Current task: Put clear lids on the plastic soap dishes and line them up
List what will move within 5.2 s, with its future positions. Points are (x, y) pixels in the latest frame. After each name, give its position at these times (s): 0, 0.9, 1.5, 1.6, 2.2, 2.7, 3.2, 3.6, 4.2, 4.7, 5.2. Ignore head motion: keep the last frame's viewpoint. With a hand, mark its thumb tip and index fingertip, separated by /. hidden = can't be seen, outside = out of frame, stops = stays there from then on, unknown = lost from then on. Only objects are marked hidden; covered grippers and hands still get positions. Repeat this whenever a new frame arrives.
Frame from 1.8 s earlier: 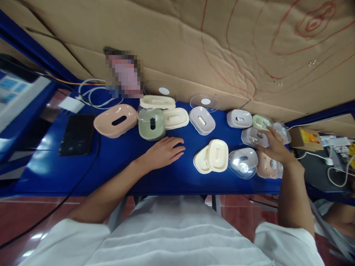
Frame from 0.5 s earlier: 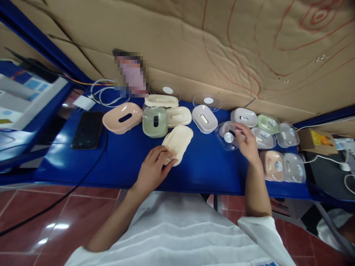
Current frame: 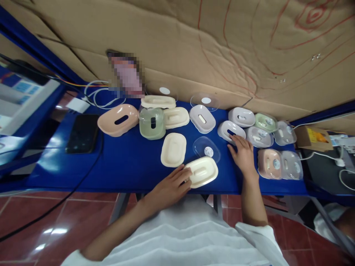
lavender soap dish: (231, 132) (194, 164) (188, 169) (188, 171) (190, 169) (190, 170) (191, 170) (191, 170) (239, 142) stops
clear lid with sticker: (206, 150) (206, 150) (206, 150) (206, 150) (197, 157) (190, 168) (191, 168) (191, 169) (240, 141) stops
cream soap dish tray: (201, 172) (179, 174) hidden hidden hidden hidden hidden hidden hidden hidden hidden
cream soap dish tray: (174, 150) (174, 150) (174, 150) (174, 150) (174, 150) (174, 150) (174, 150) (174, 150) (173, 147) (167, 154) (156, 157)
lavender soap dish: (202, 118) (202, 118) (202, 118) (202, 118) (202, 118) (202, 118) (202, 118) (202, 118) (202, 118) (198, 138) (198, 128)
left hand: (189, 186)/(191, 183) (176, 183)/(178, 176) (173, 185)/(177, 181) (174, 185)/(178, 181) (179, 182)/(178, 165) (179, 184)/(179, 177) (180, 183)/(181, 177) (180, 183)/(182, 177) (172, 163)/(180, 162) (162, 168)/(166, 166) (153, 167)/(155, 163)
right hand: (230, 143)/(230, 135) (202, 181)/(196, 175) (193, 185)/(183, 180) (194, 185)/(185, 179) (207, 174)/(204, 159) (196, 183)/(189, 173) (197, 183)/(191, 173) (197, 183)/(191, 173) (211, 149)/(215, 133) (200, 153)/(200, 146) (210, 145)/(203, 138)

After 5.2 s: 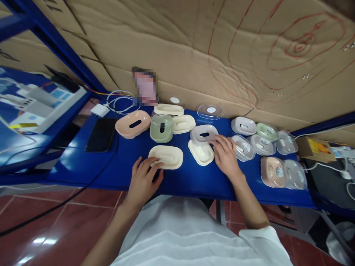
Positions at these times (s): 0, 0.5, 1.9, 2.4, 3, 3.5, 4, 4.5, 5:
cream soap dish tray: (201, 152) (202, 157) hidden (201, 167) hidden hidden hidden hidden hidden
green soap dish: (161, 128) (165, 127) (202, 154) (202, 149) (205, 163) (199, 154) stops
clear lid with sticker: hidden hidden (171, 123) (171, 123) (171, 123) (172, 122) (176, 125) (194, 146) (198, 154)
left hand: (161, 169)/(163, 165) (167, 142)/(168, 136) (192, 166)/(195, 161) (193, 165)/(194, 157) (193, 173)/(197, 169) (175, 136)/(176, 122) (176, 138)/(177, 126) (185, 159)/(189, 151) (188, 168)/(192, 163)
right hand: (215, 150)/(208, 143) (211, 172)/(200, 169) (213, 164)/(209, 158) (207, 165)/(203, 157) (206, 180)/(202, 172) (202, 171)/(198, 162) (202, 171)/(198, 163) (203, 169)/(213, 153) (205, 171)/(206, 158)

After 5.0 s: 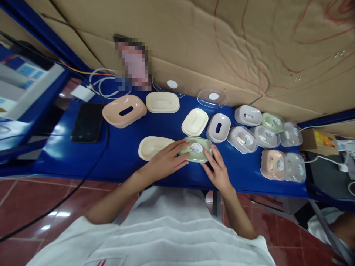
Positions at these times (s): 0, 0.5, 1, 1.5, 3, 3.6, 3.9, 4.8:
cream soap dish tray: (155, 149) (155, 149) (168, 155) (177, 159) hidden hidden hidden hidden
lavender soap dish: (219, 128) (219, 128) (219, 128) (209, 132) (176, 150) (175, 152) (175, 154) (189, 158)
green soap dish: (196, 150) (199, 157) (237, 160) stops
clear lid with sticker: (196, 148) (199, 155) (238, 159) stops
clear lid with sticker: (212, 98) (212, 98) (212, 98) (212, 98) (201, 114) (176, 150) (177, 152) (189, 157)
left hand: (186, 161)/(190, 156) (188, 168)/(194, 161) (174, 163)/(176, 157) (168, 165)/(170, 151) (166, 161)/(171, 156) (166, 163)/(168, 149) (166, 167)/(167, 160) (173, 164)/(178, 153)
right hand: (203, 164)/(205, 152) (207, 170)/(210, 157) (220, 160)/(226, 146) (209, 151)/(207, 141) (204, 122)/(198, 113) (179, 168)/(170, 159) (187, 168)/(179, 159) (194, 174)/(190, 162)

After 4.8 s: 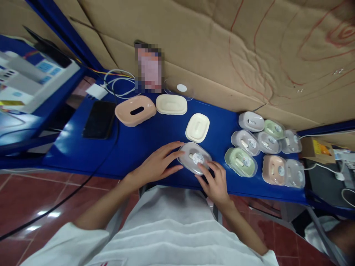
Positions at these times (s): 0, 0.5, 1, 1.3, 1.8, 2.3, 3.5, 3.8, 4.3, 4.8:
lavender soap dish: (195, 159) (219, 136) (223, 121) stops
cream soap dish tray: (197, 128) (190, 137) (195, 154) (186, 155) hidden hidden hidden hidden hidden hidden
clear lid with sticker: (196, 157) (219, 134) (223, 119) stops
clear lid with sticker: (179, 89) (179, 89) (179, 89) (179, 89) (179, 89) (179, 89) (192, 152) (190, 158) (191, 160) (194, 151)
peach soap dish: (135, 111) (135, 111) (135, 107) (172, 133) (187, 155) (188, 153) (191, 173) (189, 167) (190, 162) (193, 152)
left hand: (181, 164)/(186, 153) (186, 157)/(188, 150) (153, 122)/(153, 109) (172, 144)/(177, 139) (183, 167)/(190, 158) (178, 118)/(180, 106) (192, 176)/(199, 163) (182, 177)/(191, 163) (182, 172)/(189, 166) (184, 161)/(192, 156)
right hand: (199, 174)/(197, 162) (214, 158)/(217, 140) (200, 170)/(198, 157) (199, 169)/(194, 161) (196, 169)/(192, 159) (197, 168)/(193, 158) (199, 169)/(199, 155) (199, 174)/(196, 163) (195, 179)/(192, 173) (208, 171)/(206, 159)

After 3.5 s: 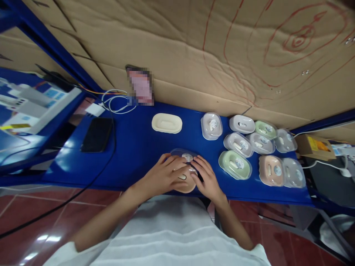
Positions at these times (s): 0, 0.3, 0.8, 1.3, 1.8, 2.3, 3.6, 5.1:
clear lid with sticker: (185, 159) (182, 164) (184, 167) (187, 158) (193, 135) (214, 131) stops
peach soap dish: (184, 180) (182, 174) (184, 170) (186, 159) (191, 136) (213, 133) stops
lavender soap dish: (242, 124) (242, 124) (242, 124) (242, 124) (240, 123) (219, 127) (172, 163) (168, 159)
clear lid with sticker: hidden hidden hidden hidden hidden hidden (200, 164) (205, 151)
left hand: (185, 183)/(191, 169) (175, 185)/(182, 169) (175, 179)/(181, 173) (177, 169)/(184, 162) (179, 140)/(183, 132) (190, 157)/(193, 140) (175, 136)/(179, 129) (158, 172)/(162, 166)
right hand: (192, 175)/(190, 161) (192, 181)/(187, 170) (190, 186)/(184, 179) (200, 177)/(195, 164) (231, 127)/(237, 124) (218, 138)/(220, 132) (198, 177)/(203, 156) (193, 168)/(192, 154)

